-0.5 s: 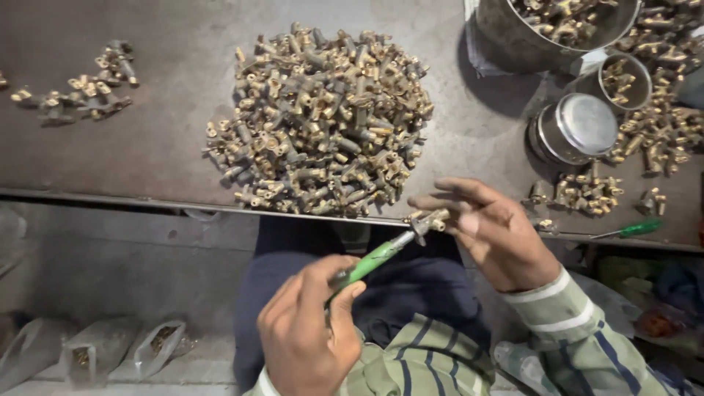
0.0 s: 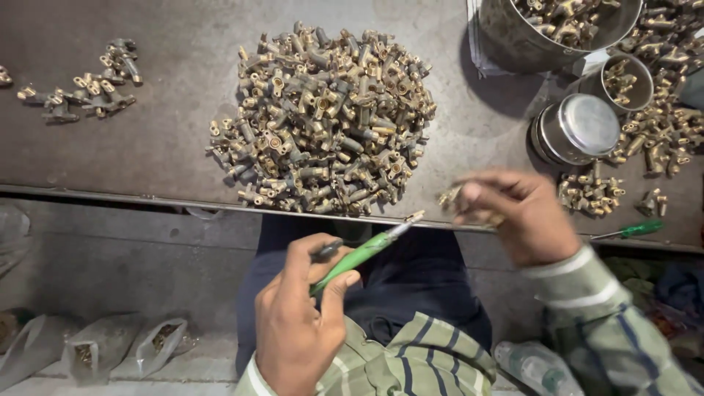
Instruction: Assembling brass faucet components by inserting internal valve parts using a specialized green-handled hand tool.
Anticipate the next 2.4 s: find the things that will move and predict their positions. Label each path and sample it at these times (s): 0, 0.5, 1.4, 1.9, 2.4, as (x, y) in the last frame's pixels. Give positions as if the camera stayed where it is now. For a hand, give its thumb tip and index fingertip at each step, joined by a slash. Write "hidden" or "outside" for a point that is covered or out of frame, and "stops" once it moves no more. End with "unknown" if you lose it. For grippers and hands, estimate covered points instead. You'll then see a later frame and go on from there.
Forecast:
green-handled pliers: (361, 254) (349, 254) (396, 236) (342, 258) (384, 261)
brass valve body: (458, 202) (446, 170) (428, 207) (373, 223) (448, 201)
left hand: (349, 271)/(329, 243) (336, 270)/(316, 246) (367, 277)/(380, 243) (334, 269)/(319, 248) (365, 276)/(357, 245)
right hand: (472, 193)/(458, 185) (456, 168)/(448, 160) (437, 202)/(431, 200) (446, 186)/(425, 180) (460, 191)/(442, 175)

